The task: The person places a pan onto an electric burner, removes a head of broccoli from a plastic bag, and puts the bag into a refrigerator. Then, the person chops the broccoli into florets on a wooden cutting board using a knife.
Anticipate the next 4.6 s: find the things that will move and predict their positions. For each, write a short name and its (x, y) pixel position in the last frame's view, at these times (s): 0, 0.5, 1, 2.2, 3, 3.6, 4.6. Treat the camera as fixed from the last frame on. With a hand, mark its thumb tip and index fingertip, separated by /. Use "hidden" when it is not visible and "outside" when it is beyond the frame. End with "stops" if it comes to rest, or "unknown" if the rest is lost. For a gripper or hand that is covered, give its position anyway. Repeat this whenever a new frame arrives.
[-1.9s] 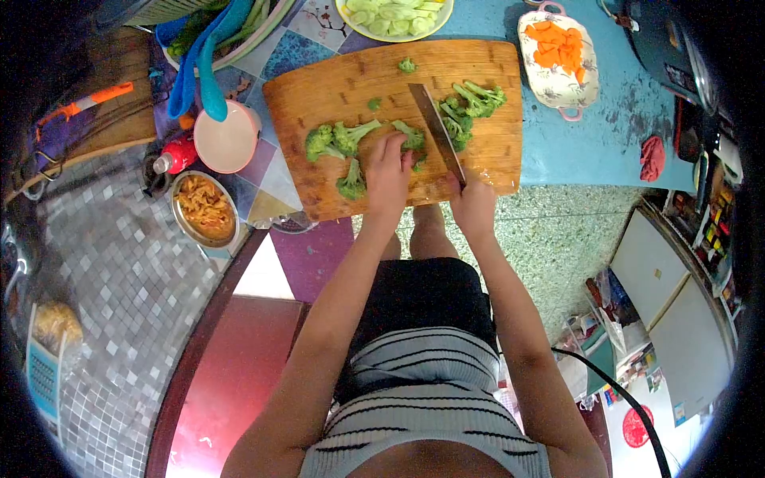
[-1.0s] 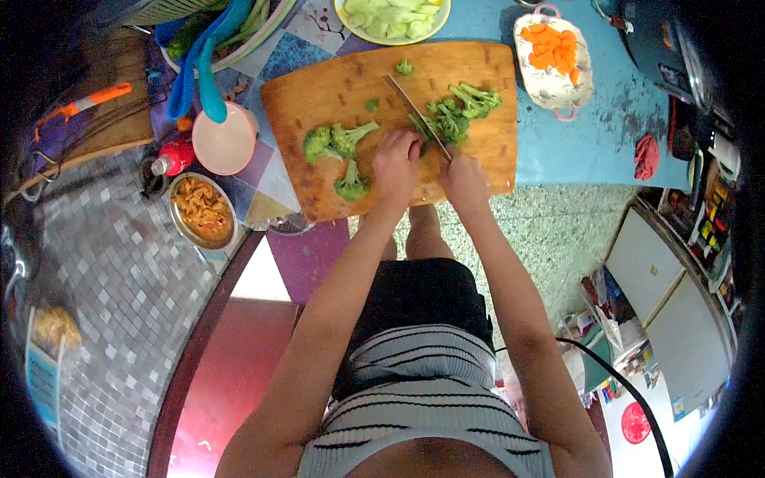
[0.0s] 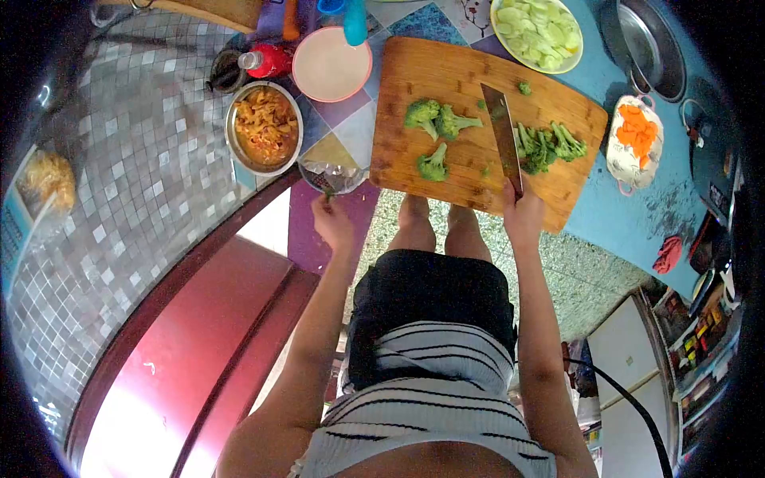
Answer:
kitchen knife: (503, 139) (503, 138) (517, 153) (469, 127) (480, 139) (529, 138) (497, 129)
long-stemmed broccoli piece: (454, 122) (454, 122) (482, 135) (478, 131) (479, 136) (483, 137) (484, 138)
left hand: (334, 196)/(329, 192) (431, 157)/(420, 133) (480, 145)/(490, 130) (471, 145)/(478, 133) (472, 143)/(476, 138) (504, 138)/(506, 121) (494, 128)/(489, 121)
right hand: (507, 180)/(512, 175) (500, 178)/(504, 178) (514, 196)/(518, 196) (495, 181)/(500, 172) (500, 190)/(502, 186) (524, 184)/(528, 181) (509, 177)/(515, 169)

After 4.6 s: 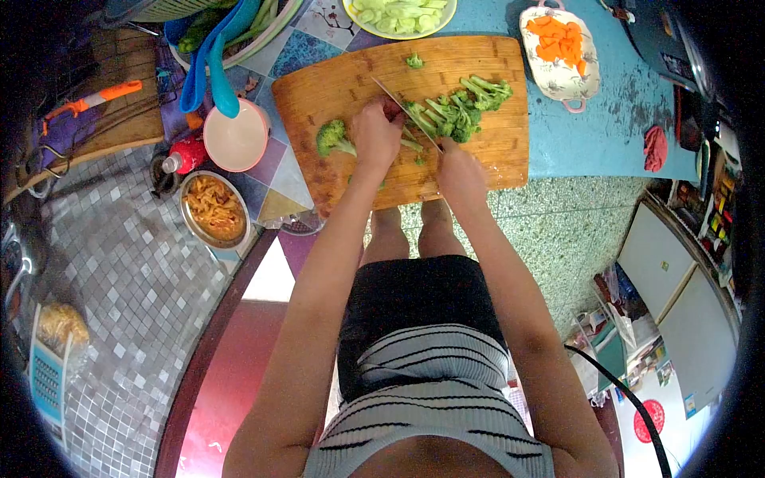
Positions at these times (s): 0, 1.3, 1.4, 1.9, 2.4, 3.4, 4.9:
kitchen knife: (408, 115) (384, 127) (383, 123) (383, 112) (383, 133) (387, 136) (376, 153)
round-headed broccoli piece: (333, 137) (371, 124) (371, 123) (370, 128) (377, 126) (379, 129) hidden
short broccoli piece: (374, 183) (374, 183) (374, 183) (374, 183) (374, 183) (374, 183) (365, 150)
left hand: (401, 116)/(394, 113) (365, 127)/(350, 119) (364, 130)/(350, 122) (366, 133)/(356, 118) (365, 139)/(365, 124) (370, 140)/(362, 133) (361, 162)/(349, 154)
right hand: (441, 156)/(444, 145) (415, 171)/(420, 169) (414, 168)/(420, 167) (401, 159)/(416, 167) (425, 172)/(428, 164) (424, 168)/(425, 159) (411, 181)/(416, 177)

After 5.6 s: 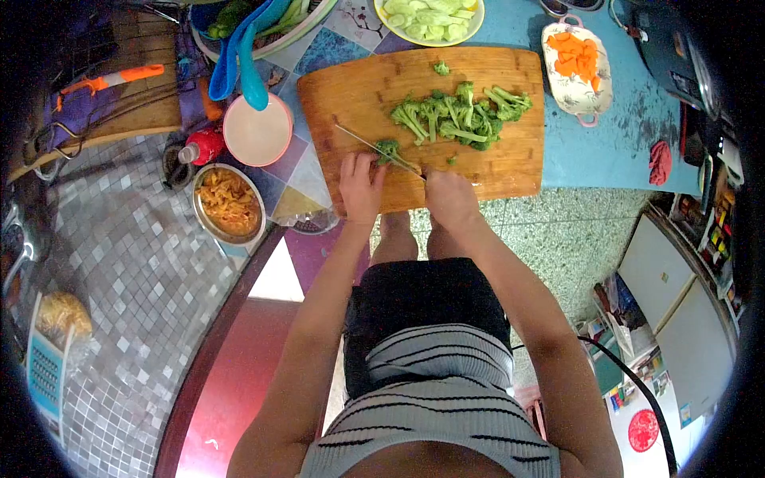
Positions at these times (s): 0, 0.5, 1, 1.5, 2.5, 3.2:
kitchen knife: (381, 153) (407, 132) (378, 163) (363, 154) (493, 124) (497, 118)
pile of cut broccoli florets: (460, 117) (460, 117) (460, 117) (460, 117) (454, 126) (447, 128)
left hand: (381, 168)/(372, 160) (388, 166)/(388, 150) (379, 175)/(376, 166) (377, 175)/(374, 163) (445, 141)/(408, 97) (399, 118)/(388, 97)
right hand: (431, 186)/(430, 176) (433, 169)/(440, 169) (429, 193)/(429, 183) (419, 182)/(418, 172) (497, 169)/(501, 154) (511, 162)/(519, 143)

